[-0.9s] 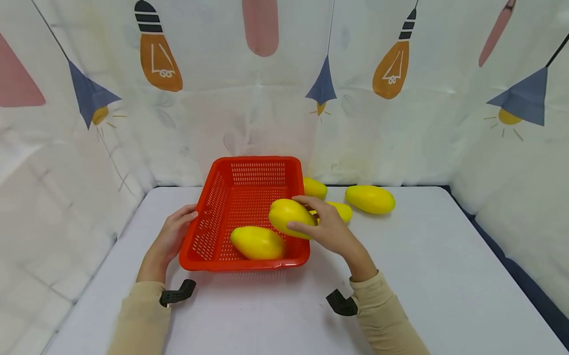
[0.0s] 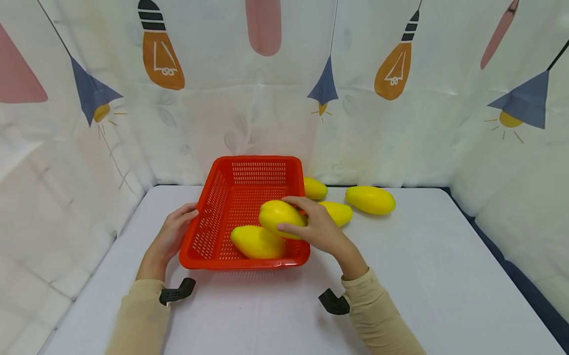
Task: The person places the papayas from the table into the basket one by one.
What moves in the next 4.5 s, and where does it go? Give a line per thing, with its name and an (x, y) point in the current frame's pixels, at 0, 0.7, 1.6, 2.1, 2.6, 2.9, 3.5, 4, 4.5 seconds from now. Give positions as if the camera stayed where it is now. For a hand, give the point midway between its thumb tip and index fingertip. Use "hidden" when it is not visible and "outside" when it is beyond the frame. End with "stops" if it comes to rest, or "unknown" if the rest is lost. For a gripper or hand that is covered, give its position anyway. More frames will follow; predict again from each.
small yellow papaya: (283, 219) (274, 221) (268, 225) (267, 228) (271, 229) (274, 227) (256, 216) stops
right hand: (271, 214) (261, 217) (256, 223) (255, 227) (256, 225) (261, 221) (277, 213) (290, 210) (307, 209)

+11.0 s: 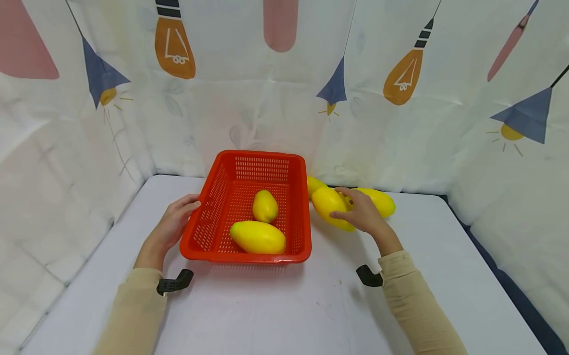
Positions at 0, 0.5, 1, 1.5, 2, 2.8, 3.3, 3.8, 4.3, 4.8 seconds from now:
large yellow papaya: (333, 209) (335, 205) (336, 202) (335, 199) (331, 198) (323, 195) (318, 196) (310, 197) (304, 198) (299, 198)
right hand: (325, 203) (326, 199) (328, 195) (327, 193) (324, 192) (317, 191) (311, 192) (303, 192) (296, 194) (291, 194)

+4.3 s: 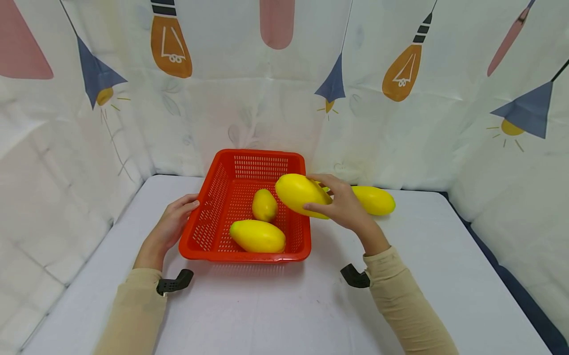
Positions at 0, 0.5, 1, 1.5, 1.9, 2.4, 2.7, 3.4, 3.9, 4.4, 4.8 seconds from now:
large yellow papaya: (303, 196) (299, 197) (295, 199) (278, 204) stops
right hand: (296, 192) (290, 193) (287, 195) (291, 196) (299, 192) (311, 192) (317, 191) (327, 192) (328, 192) (326, 193) (323, 192)

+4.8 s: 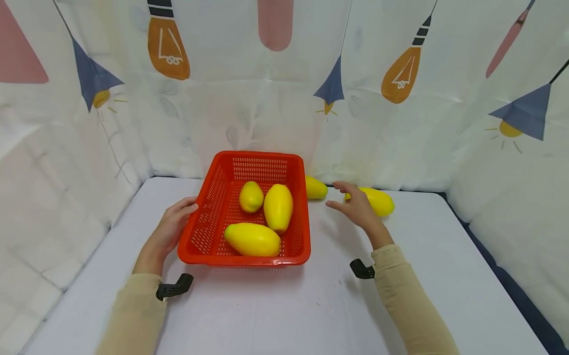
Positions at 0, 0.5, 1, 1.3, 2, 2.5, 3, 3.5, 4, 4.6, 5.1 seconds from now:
right hand: (322, 194) (316, 193) (313, 192) (311, 191) (308, 189) stops

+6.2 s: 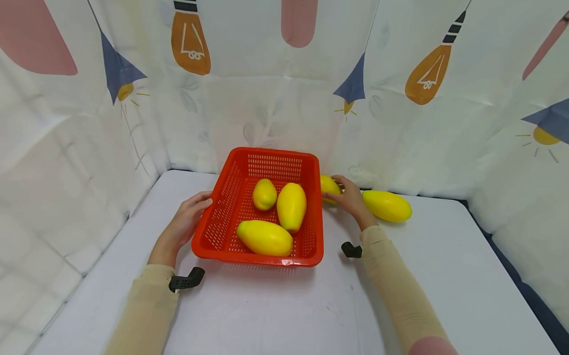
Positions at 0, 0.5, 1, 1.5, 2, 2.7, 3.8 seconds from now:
small yellow papaya: (329, 188) (331, 186) (334, 182) (338, 176) (338, 172) (328, 167) (286, 179)
right hand: (319, 185) (322, 183) (326, 178) (332, 173) (332, 168) (323, 164) (324, 165)

